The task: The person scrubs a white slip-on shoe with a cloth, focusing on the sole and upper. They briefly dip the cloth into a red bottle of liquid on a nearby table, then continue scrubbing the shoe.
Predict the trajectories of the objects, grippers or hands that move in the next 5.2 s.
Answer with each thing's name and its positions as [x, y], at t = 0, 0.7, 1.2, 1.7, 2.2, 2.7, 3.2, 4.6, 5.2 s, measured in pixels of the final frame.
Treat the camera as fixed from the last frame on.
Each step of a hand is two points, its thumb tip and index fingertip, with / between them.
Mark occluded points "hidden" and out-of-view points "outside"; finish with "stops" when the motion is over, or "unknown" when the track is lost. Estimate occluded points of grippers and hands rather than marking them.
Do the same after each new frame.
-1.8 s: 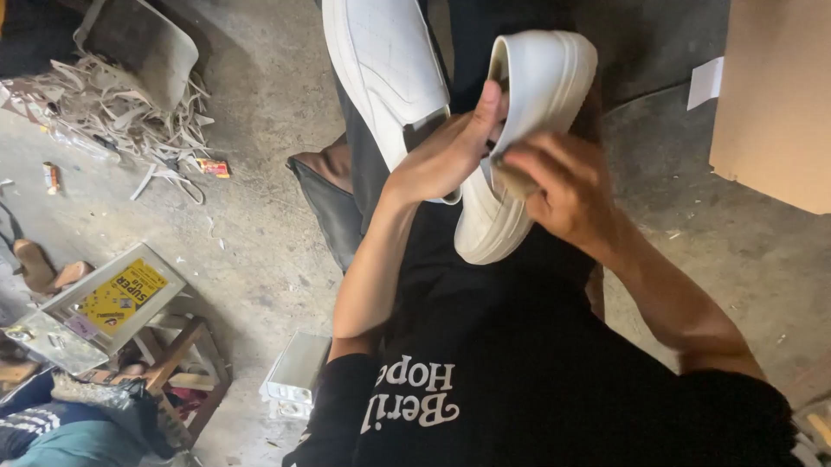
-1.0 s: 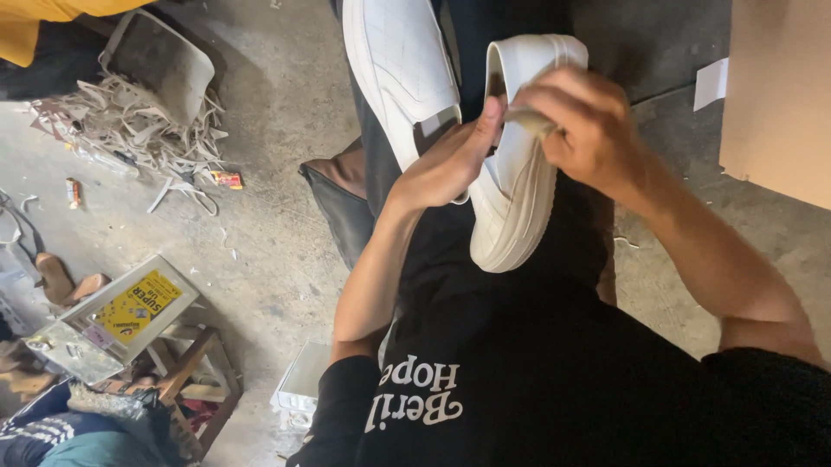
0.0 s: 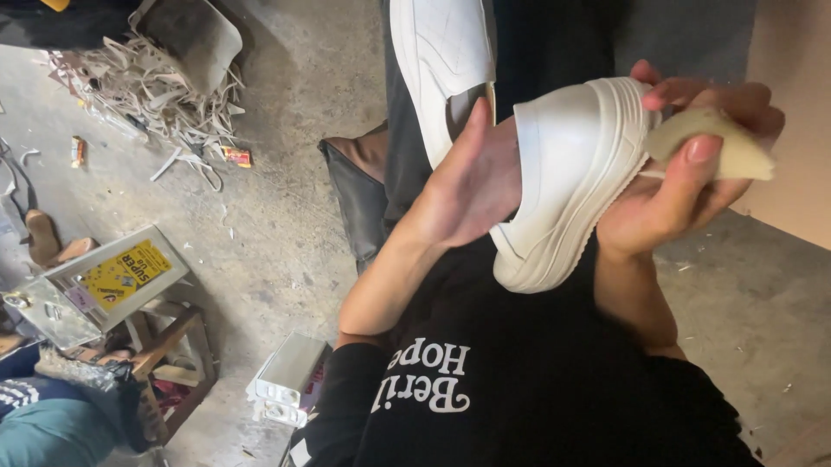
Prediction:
white slip-on shoe: [571, 175] [550, 149] [555, 131] [573, 141] [576, 151] [571, 186] [560, 169] [639, 129] [641, 127]
folded beige scrubbing cloth: [712, 143] [592, 172] [554, 218] [548, 236] [560, 230] [691, 220] [604, 198] [665, 258] [681, 244]
left hand: [485, 107]/[587, 104] [510, 150]/[495, 198] [505, 157]/[512, 201] [518, 161]/[509, 211] [513, 184]/[510, 230] [509, 210]/[509, 253] [547, 214]/[546, 250] [598, 132]/[631, 91] [592, 167]/[636, 98]
right hand: [699, 135]/[713, 103] [557, 151]/[576, 140] [521, 195]/[535, 181] [529, 207]/[541, 196] [535, 212]/[550, 201] [655, 207]/[663, 192] [579, 176]/[589, 168] [646, 219]/[670, 220] [662, 211]/[690, 208]

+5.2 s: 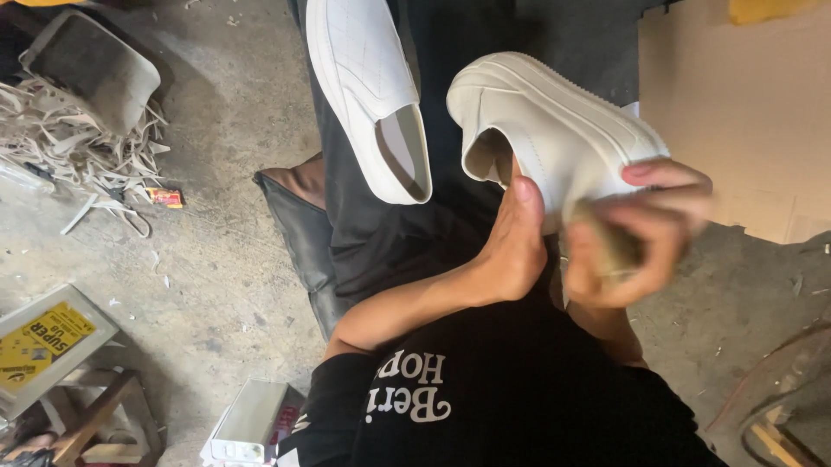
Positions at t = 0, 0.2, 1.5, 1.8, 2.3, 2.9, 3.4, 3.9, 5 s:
white slip-on shoe: [556, 140] [556, 139] [540, 83] [538, 102] [591, 103] [535, 95] [545, 105] [539, 106] [515, 106]
folded beige scrubbing cloth: [605, 243] [671, 214] [596, 217] [633, 194] [684, 163] [647, 242] [563, 228] [553, 223] [577, 195]
left hand: [519, 180]/[549, 115] [519, 186]/[556, 116] [556, 244]/[562, 188] [508, 278]/[553, 170] [459, 126]/[532, 62] [413, 53]/[523, 16] [446, 81]/[572, 76] [433, 74]/[534, 58] [449, 154]/[522, 99]
right hand: [585, 214]/[608, 209] [649, 195]/[663, 182] [568, 211]/[590, 182] [635, 108]/[614, 116] [614, 169]/[648, 162] [608, 211]/[631, 198] [530, 191]/[556, 181] [518, 197]/[544, 179] [547, 164]/[566, 164]

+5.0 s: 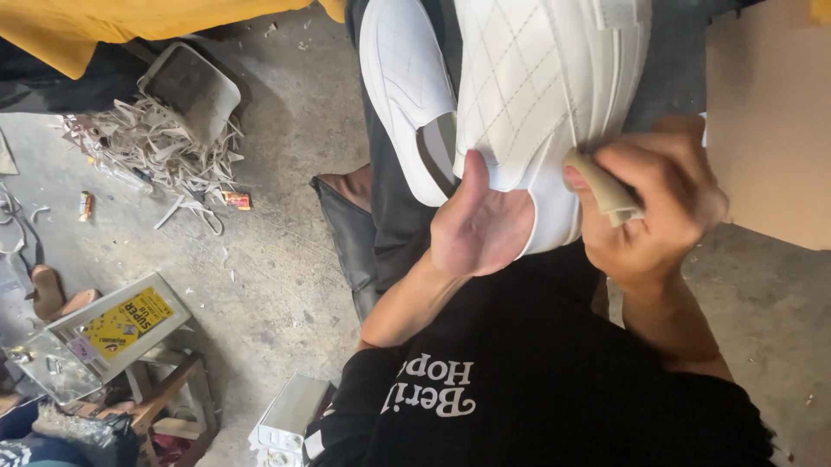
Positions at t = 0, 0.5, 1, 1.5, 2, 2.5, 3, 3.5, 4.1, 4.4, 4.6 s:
white slip-on shoe: [545, 104] [531, 115] [573, 142] [552, 143] [542, 127] [491, 129] [515, 134] [490, 125] [518, 126] [509, 127] [545, 143]
folded beige scrubbing cloth: [602, 188] [584, 220] [624, 203] [675, 174] [579, 219] [556, 229] [642, 251] [540, 248] [543, 236] [552, 265] [719, 295]
left hand: [478, 149]/[554, 99] [460, 177]/[546, 149] [495, 203]/[539, 237] [499, 155]/[527, 113] [463, 172]/[534, 126] [428, 179]/[511, 133] [420, 149]/[486, 97] [424, 162]/[467, 96] [449, 156]/[518, 110] [437, 153]/[509, 117] [442, 179]/[512, 136]
right hand: [572, 157]/[592, 158] [556, 190]/[580, 191] [611, 164]/[630, 172] [664, 170]/[667, 146] [546, 188]/[581, 186] [538, 213]/[554, 197] [596, 257]/[641, 239] [530, 239]/[531, 223] [531, 220]/[532, 220] [557, 297]/[527, 242] [707, 290]/[680, 274]

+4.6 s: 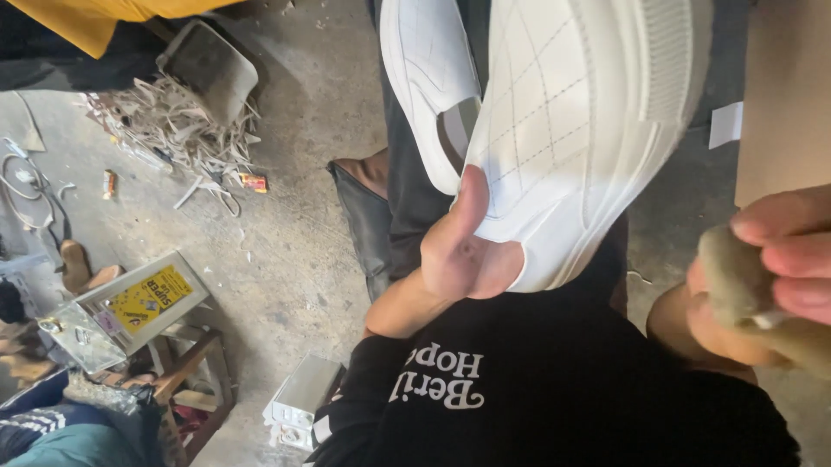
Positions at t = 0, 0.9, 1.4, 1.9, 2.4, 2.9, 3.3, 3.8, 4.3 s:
white slip-on shoe: [578, 130] [526, 111] [538, 103] [476, 114] [469, 103] [463, 111] [492, 113] [543, 125] [553, 127]
folded beige scrubbing cloth: [753, 296] [574, 235] [578, 231] [622, 207] [551, 249] [577, 232] [583, 248] [600, 201] [642, 202]
left hand: [466, 165]/[540, 121] [464, 180]/[525, 123] [468, 172]/[538, 120] [423, 206]/[465, 146] [432, 216]/[484, 129] [432, 212]/[481, 125] [461, 218]/[512, 138] [486, 159]/[567, 113] [485, 158]/[568, 116]
right hand: [740, 290]/[712, 272] [566, 269]/[586, 212] [556, 266]/[584, 222] [583, 186]/[624, 178] [525, 206]/[573, 216] [554, 217]/[591, 209] [552, 201]/[605, 213] [575, 182]/[617, 168] [612, 161]/[656, 175]

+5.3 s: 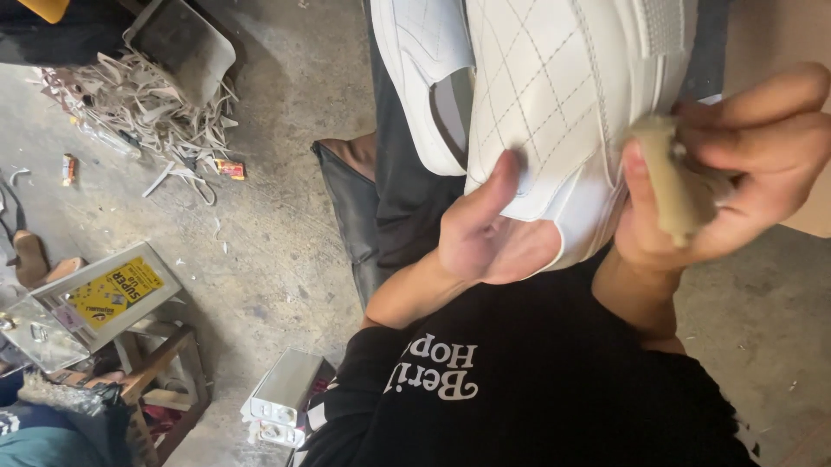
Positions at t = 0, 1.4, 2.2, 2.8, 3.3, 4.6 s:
white slip-on shoe: [565, 117] [568, 117] [542, 122] [562, 107] [550, 109] [570, 104]
folded beige scrubbing cloth: [673, 179] [648, 190] [660, 222] [678, 216] [644, 232] [640, 215]
left hand: [514, 149]/[586, 111] [512, 137]/[592, 102] [544, 205]/[522, 106] [567, 200]/[568, 148] [564, 197]/[553, 158] [593, 208]/[586, 138]
right hand: [645, 148]/[702, 142] [630, 158]/[671, 155] [610, 196]/[656, 182] [629, 182]/[681, 194] [616, 194]/[682, 192] [613, 189]/[668, 186]

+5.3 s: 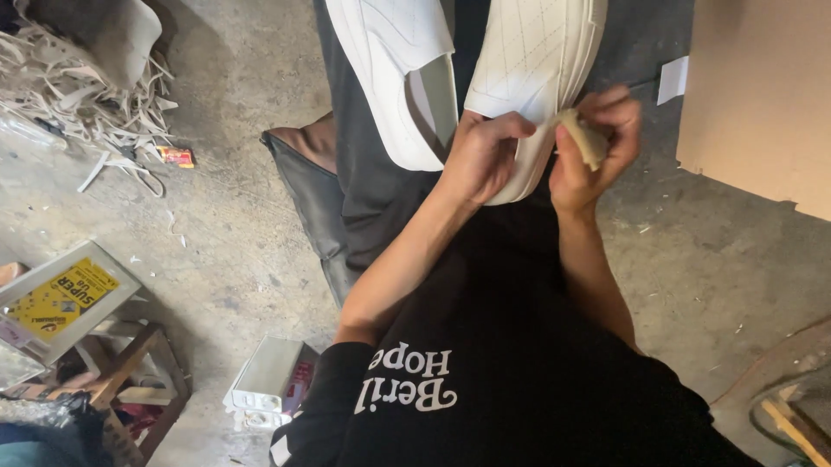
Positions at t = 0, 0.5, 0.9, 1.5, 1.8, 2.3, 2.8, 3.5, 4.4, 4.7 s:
white slip-on shoe: [535, 71] [506, 78] [499, 88] [490, 88] [493, 96] [489, 98] [490, 100] [488, 99] [494, 101] [496, 99]
folded beige scrubbing cloth: [584, 137] [544, 136] [539, 133] [531, 107] [549, 114] [537, 112] [553, 116] [533, 128] [530, 136] [533, 139]
left hand: [536, 125]/[541, 64] [517, 123]/[516, 80] [509, 122]/[503, 62] [507, 120]/[507, 73] [507, 124]/[505, 69] [509, 129]/[507, 77] [507, 128]/[510, 88] [505, 134]/[506, 81] [509, 133]/[507, 74] [510, 133]/[508, 73]
right hand: [559, 119]/[588, 124] [531, 112]/[556, 114] [520, 111]/[545, 113] [521, 91]/[538, 99] [531, 97]/[557, 96] [522, 102]/[545, 110] [528, 116]/[549, 116] [515, 114]/[532, 118] [526, 114]/[531, 121] [524, 119]/[531, 125]

